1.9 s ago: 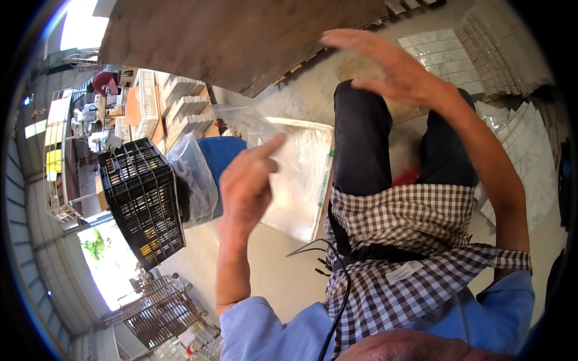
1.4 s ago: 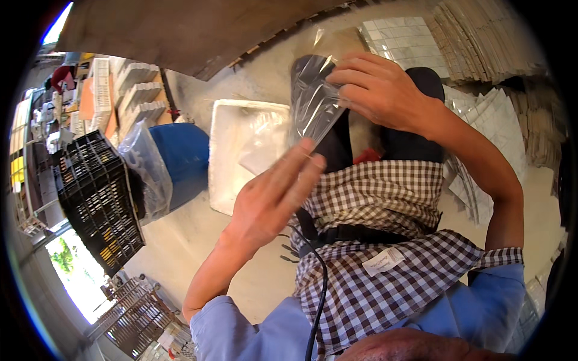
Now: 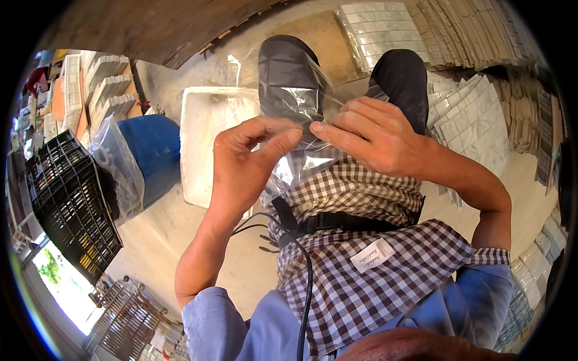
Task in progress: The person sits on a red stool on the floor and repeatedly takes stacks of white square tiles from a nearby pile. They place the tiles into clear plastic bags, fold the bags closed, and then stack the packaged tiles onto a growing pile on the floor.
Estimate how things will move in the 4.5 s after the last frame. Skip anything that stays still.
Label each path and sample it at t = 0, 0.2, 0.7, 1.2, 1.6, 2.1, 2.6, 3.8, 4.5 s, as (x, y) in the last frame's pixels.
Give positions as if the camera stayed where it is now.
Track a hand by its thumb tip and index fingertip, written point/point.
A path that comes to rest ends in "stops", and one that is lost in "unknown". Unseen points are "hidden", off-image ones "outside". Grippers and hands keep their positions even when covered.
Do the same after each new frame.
clear plastic sheet: (294, 117) (296, 121) (279, 69) outside (398, 34) (410, 57) (391, 51) (374, 43) (375, 40)
left hand: (296, 141)/(294, 127) (281, 129)/(283, 113) (217, 36)/(241, 14) outside (364, 11)/(366, 15) (384, 43)/(383, 49) (362, 30)/(362, 35) (338, 14)/(334, 18) (367, 50)/(374, 48)
right hand: (344, 145)/(320, 124) (350, 155)/(328, 83) (370, 44)/(365, 38) (454, 8)/(454, 6) (458, 34)/(458, 39) (454, 60)/(456, 65) (425, 35)/(427, 38) (406, 9)/(412, 13) (392, 27)/(392, 24)

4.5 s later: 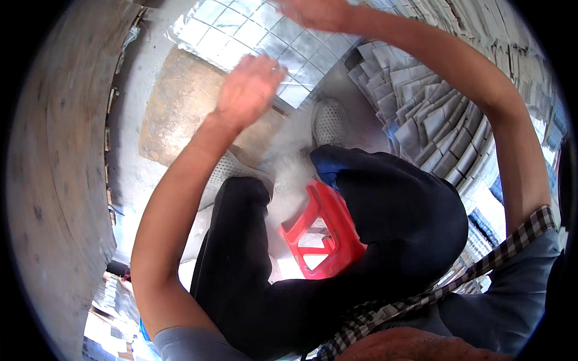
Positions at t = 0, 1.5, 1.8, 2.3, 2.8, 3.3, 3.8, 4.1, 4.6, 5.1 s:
clear plastic sheet: (262, 38) (256, 52) (256, 54) (255, 54) (254, 54) (254, 56) (265, 31) stops
left hand: (270, 82)/(276, 70) (265, 76)/(259, 76) (258, 84)/(255, 86) (257, 77)/(254, 75) (261, 74)/(262, 74) (274, 96)/(272, 107) (258, 115)/(246, 123) (260, 108)/(246, 115) (260, 145)/(246, 141) (359, 134)/(336, 113)
right hand: (278, 4)/outside (297, 39)/(279, 25) (295, 39)/(278, 25) (296, 38)/(277, 24) (296, 39)/(278, 26) (296, 39)/(278, 25) (293, 36)/(278, 26) (297, 39)/(284, 32) (314, 36)/(303, 32) (454, 48)/(449, 26)

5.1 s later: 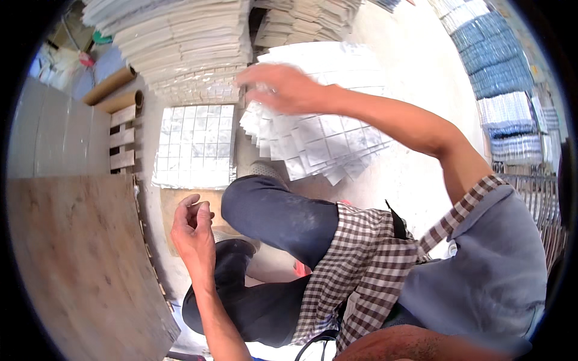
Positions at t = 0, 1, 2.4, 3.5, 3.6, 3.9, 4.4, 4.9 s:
white marble mosaic tile sheet: (339, 95) (334, 97) (243, 131) (192, 134) (193, 135) (197, 135) (201, 130) (200, 128)
left hand: (202, 205)/(199, 199) (292, 153)/(269, 148) (232, 132)/(235, 132) (219, 158)/(222, 158) (219, 158)/(222, 158) (222, 157)/(225, 156) (222, 156)/(226, 156) (226, 161)/(220, 170)
right hand: (253, 93)/(242, 81) (358, 44)/(356, 46) outside (163, 91)/(171, 76) (162, 91)/(171, 77) (170, 83)/(178, 59) (177, 71)/(179, 54) (207, 73)/(208, 64)

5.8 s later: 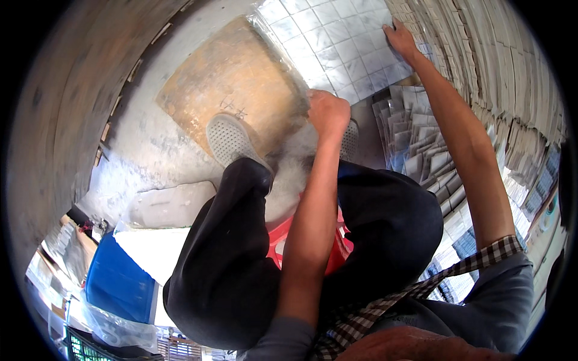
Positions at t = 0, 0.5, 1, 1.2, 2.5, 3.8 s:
white marble mosaic tile sheet: (334, 43) (319, 48) stops
clear plastic sheet: hidden hidden hidden (184, 270) (141, 310) (180, 336)
right hand: (383, 23)/(392, 16) (363, 37)/(361, 36) (310, 130)/(308, 113) (306, 119)/(304, 108) (247, 113)/(231, 63) (171, 346)/(175, 337)

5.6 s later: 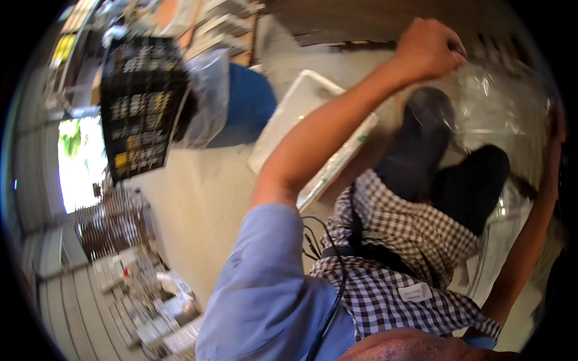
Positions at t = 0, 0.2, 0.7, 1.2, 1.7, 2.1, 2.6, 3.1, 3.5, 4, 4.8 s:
clear plastic sheet: (497, 104) (507, 123) (495, 141) (488, 136) (483, 130) (482, 126) (481, 124) (485, 126) (478, 125) (482, 127) (487, 121)
left hand: (459, 61)/(456, 54) (489, 62)/(485, 54) (486, 100)/(483, 99) (475, 105)/(472, 102) (473, 93)/(469, 91) (468, 84)/(463, 83) (466, 82)/(460, 81) (470, 91)/(459, 90) (466, 92)/(459, 94) (470, 93)/(462, 94) (469, 81)/(455, 76)

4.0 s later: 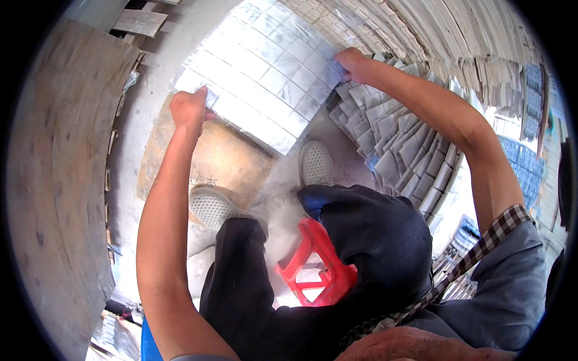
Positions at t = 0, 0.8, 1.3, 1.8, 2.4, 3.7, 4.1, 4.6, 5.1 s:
clear plastic sheet: (262, 74) (262, 75) (251, 68) (251, 68) (251, 68) (251, 68) (251, 68) hidden hidden
white marble mosaic tile sheet: (459, 185) (459, 185) (459, 185) (418, 134) (439, 141) (550, 269) (413, 77) (289, 66) (275, 70)
left hand: (206, 86)/(203, 100) (187, 78)/(172, 96) (215, 86)/(193, 75) (307, 124)/(271, 107) (323, 117)/(293, 92) (437, 156)/(416, 113) (324, 110)/(318, 117) (293, 123)/(290, 125) (284, 121)/(281, 122)
right hand: (329, 62)/(333, 61) (336, 66)/(340, 64) (492, 131)/(493, 118) (472, 115)/(465, 113) (483, 124)/(477, 117) unknown

